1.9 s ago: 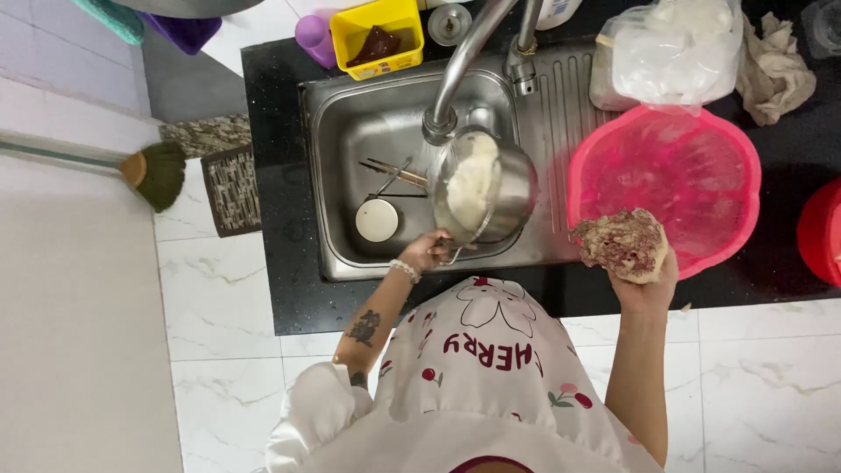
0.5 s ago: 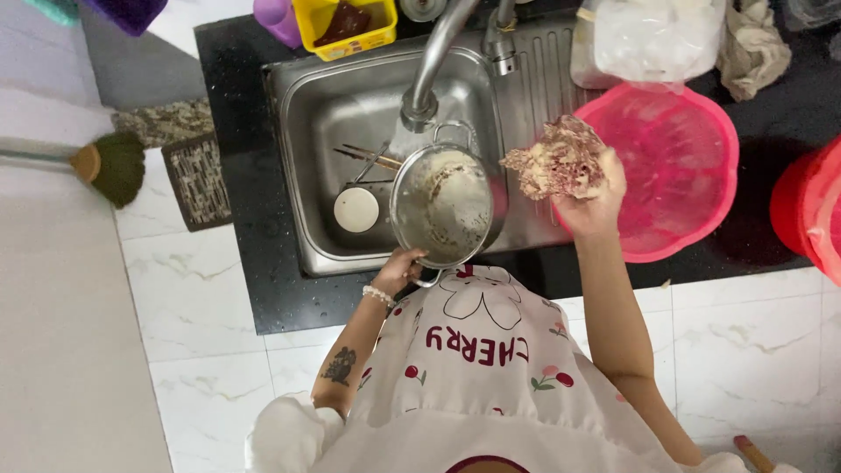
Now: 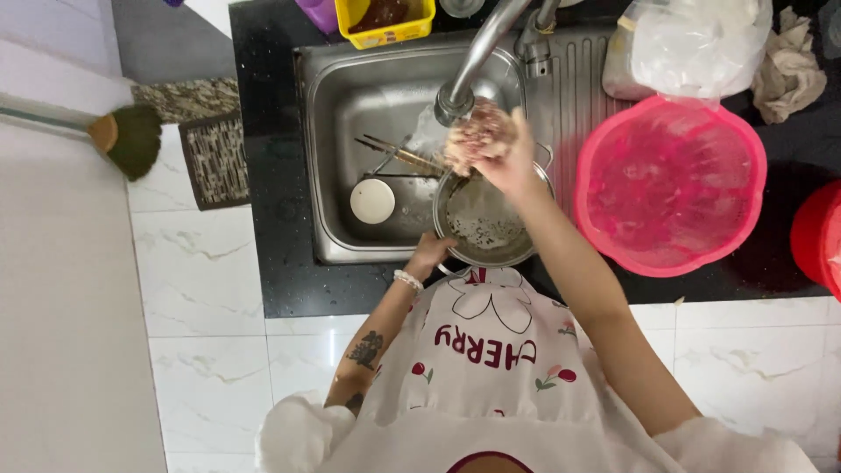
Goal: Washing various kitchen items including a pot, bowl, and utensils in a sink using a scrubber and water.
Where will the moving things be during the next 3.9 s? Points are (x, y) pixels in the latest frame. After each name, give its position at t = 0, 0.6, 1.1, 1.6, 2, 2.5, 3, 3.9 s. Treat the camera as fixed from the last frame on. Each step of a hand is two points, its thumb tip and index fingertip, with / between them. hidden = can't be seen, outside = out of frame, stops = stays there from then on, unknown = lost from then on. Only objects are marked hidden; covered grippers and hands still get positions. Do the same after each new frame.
steel pot with two handles: (489, 213) (516, 211) (517, 209) (520, 207) (521, 206) (518, 204) (519, 199) (521, 197)
red mesh scrubber: (478, 137) (467, 117) (457, 133) (438, 127) (436, 133) (502, 173) (495, 172) (510, 164)
left hand: (455, 242)/(452, 249) (474, 245)/(473, 247) (477, 242)/(474, 244) (479, 240)/(478, 248) (480, 242)/(481, 246) (476, 236)/(471, 228) (471, 228)/(467, 233) (475, 228)/(465, 236)
right hand: (508, 81)/(490, 106) (464, 83)/(456, 95) (474, 89)/(456, 103) (436, 98)/(428, 105) (423, 110)/(424, 108) (493, 193)/(503, 163) (490, 184)/(495, 173) (502, 175)/(498, 162)

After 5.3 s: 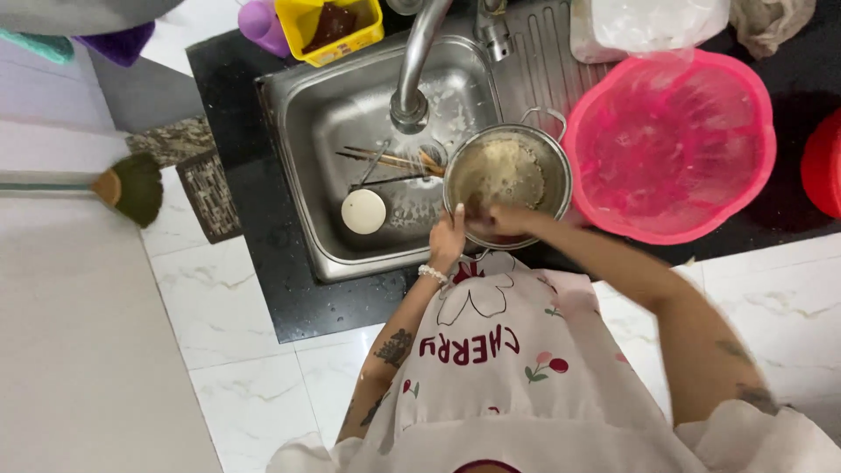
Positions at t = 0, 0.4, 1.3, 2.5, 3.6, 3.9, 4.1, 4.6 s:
steel pot with two handles: (507, 185) (511, 185) (518, 188) (524, 193) (521, 193) (515, 190) (502, 194) (426, 164)
red mesh scrubber: (484, 218) (524, 156) (477, 200) (474, 194) (501, 150) (534, 164) (509, 205) (440, 113)
left hand: (463, 204)/(454, 214) (460, 213)/(450, 206) (463, 212)/(453, 201) (472, 212)/(460, 200) (476, 214)/(462, 198) (472, 210)/(459, 201) (459, 215)/(445, 205) (411, 208)/(411, 209)
right hand: (473, 230)/(486, 229) (528, 159)/(523, 156) (474, 206)/(470, 203) (473, 176)/(473, 182) (513, 157)/(498, 157) (537, 184)/(536, 179) (508, 205)/(501, 196) (388, 124)/(381, 124)

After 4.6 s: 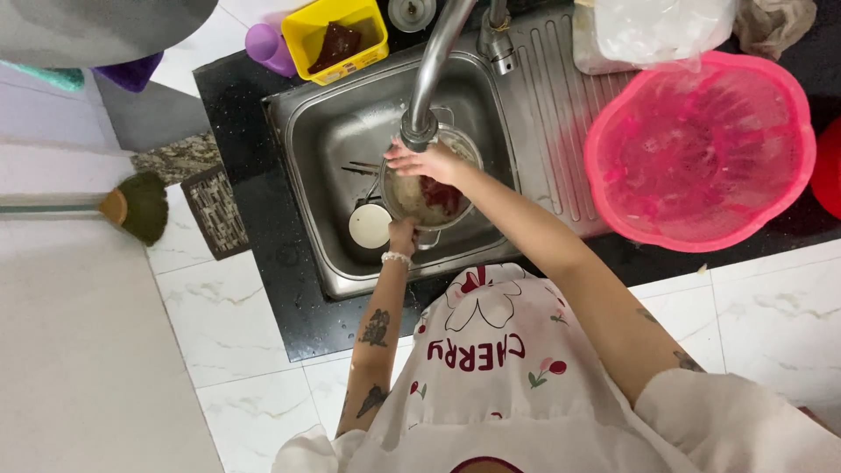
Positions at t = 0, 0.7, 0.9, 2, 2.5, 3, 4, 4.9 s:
steel pot with two handles: (431, 179) (442, 132) (434, 139) stops
red mesh scrubber: (440, 196) (440, 196) (440, 196) (440, 196) (440, 196) (431, 162) (443, 152) (420, 151)
white soap bottle with blue pump: hidden hidden hidden hidden hidden hidden outside (548, 15)
left hand: (417, 222)/(417, 224) (454, 180)/(452, 190) (420, 189)/(414, 192) (416, 203)/(415, 197) (434, 261)/(433, 250) (439, 257)/(436, 246) (435, 132)/(445, 126) (414, 127)/(425, 126)
right hand: (395, 142)/(387, 142) (406, 127)/(394, 140) (415, 121)/(399, 136) (449, 144)/(452, 142) (422, 136)/(413, 123) (433, 168)/(437, 153) (435, 125)/(438, 102) unknown

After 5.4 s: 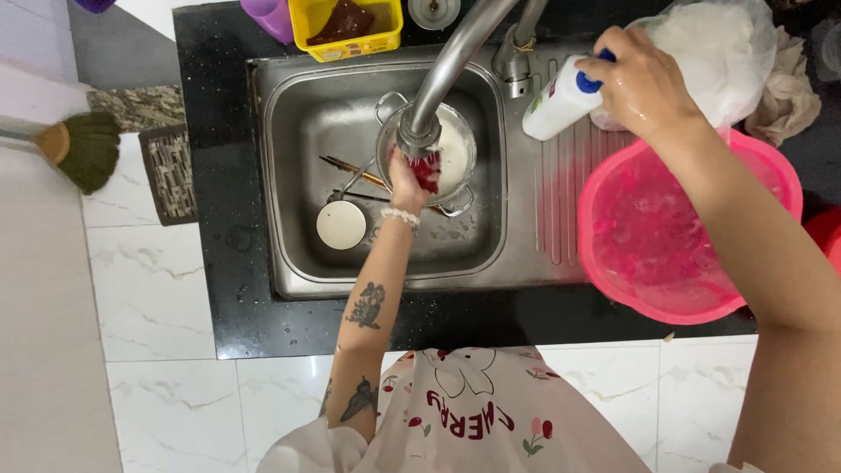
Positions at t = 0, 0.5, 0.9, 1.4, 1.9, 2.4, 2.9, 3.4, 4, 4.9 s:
red mesh scrubber: (423, 171) (543, 143) (548, 132) (501, 204) (490, 246) (513, 247) (514, 236) (481, 219) (413, 213) (575, 210)
small white bowl with orange pattern: (340, 225) (340, 225) (340, 225) (340, 225) (340, 225) (341, 217) (430, 162) (399, 179) (413, 231) (499, 221)
left hand: (410, 143)/(432, 150) (541, 132)/(546, 123) (546, 114)/(552, 114) (475, 184)/(499, 175) (360, 224)/(351, 228) (344, 231)/(331, 233) (408, 167)/(410, 169) (402, 176)/(378, 160) (399, 210)/(394, 212) (490, 217)/(479, 214)
right hand: (608, 85)/(583, 64) (567, 28)/(576, 52) (576, 27)/(561, 46) (542, 168)/(548, 143) (498, 219)/(493, 220) (528, 239)/(521, 232) (528, 217)/(516, 214) (484, 209)/(501, 186) (409, 222)/(407, 209) (574, 219)/(576, 219)

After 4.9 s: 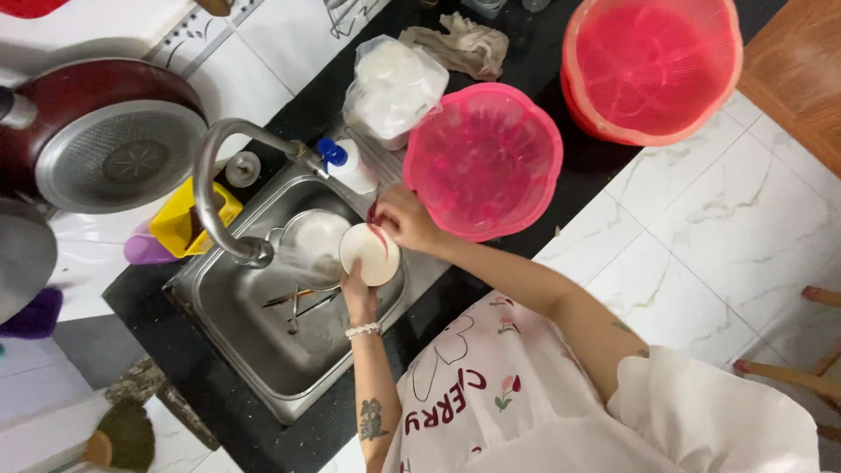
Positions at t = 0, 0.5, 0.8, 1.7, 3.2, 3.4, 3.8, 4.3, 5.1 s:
red mesh scrubber: (378, 215) (417, 207) (439, 201) (467, 170) (530, 143) (532, 136) (523, 138) (511, 150) (506, 173)
small white bowl with orange pattern: (369, 254) (410, 250) (397, 227) (423, 197) (470, 187) stops
left hand: (356, 257)/(358, 259) (424, 252)/(420, 239) (395, 220)/(400, 206) (421, 189)/(420, 180) (468, 210)/(448, 179) (553, 211)/(560, 211) (559, 234)/(568, 222) (518, 269)/(527, 252) (400, 302)/(361, 277)
right hand: (385, 220)/(381, 220) (409, 223)/(400, 202) (437, 187)/(435, 192) (462, 165)/(459, 165) (527, 132)/(529, 136) (529, 127)/(528, 130) (522, 129)/(518, 131) (509, 136)/(505, 137) (508, 156)/(504, 156)

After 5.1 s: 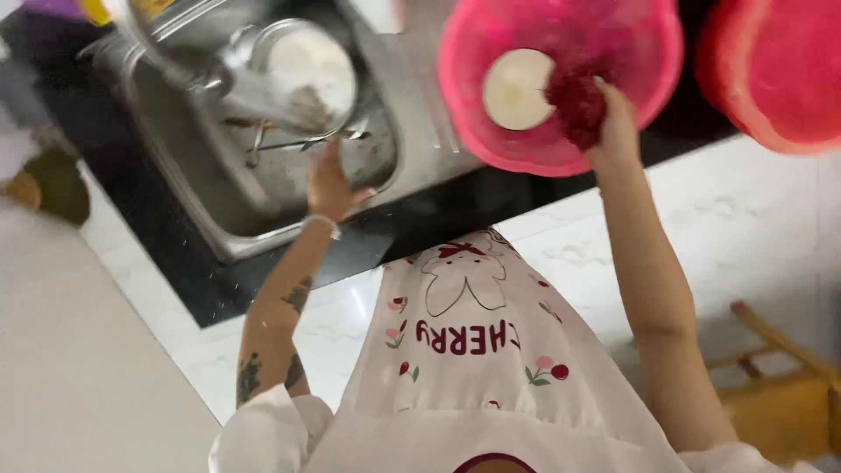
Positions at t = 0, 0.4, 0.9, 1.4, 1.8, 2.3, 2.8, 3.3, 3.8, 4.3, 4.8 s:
red mesh scrubber: (577, 104) (544, 112) (530, 125) (514, 136) (361, 150) (412, 92) (406, 140) (413, 102) (420, 102) (421, 79) (435, 70)
pair of long wooden chopsticks: (276, 127) (276, 127) (277, 125) (272, 155) (301, 164) (378, 135) (385, 127) (355, 173) (357, 179) (349, 175) (354, 182)
left hand: (376, 190)/(342, 143) (260, 171)/(257, 180) (297, 141)/(290, 148) (266, 140)/(274, 144) (300, 166)/(306, 163) (357, 180)/(358, 179) (368, 184)/(369, 186) (345, 225)/(349, 236) (349, 229)/(354, 240) (343, 234)/(347, 247) (340, 244)/(341, 258)
right hand: (594, 82)/(588, 78) (542, 107)/(545, 95) (527, 124)/(532, 119) (515, 138)/(521, 127) (355, 142)/(365, 132) (391, 80)/(411, 75) (392, 123)/(408, 124) (401, 93)/(412, 96) (422, 88)/(419, 95) (415, 69)/(426, 71) (428, 57)/(428, 63)

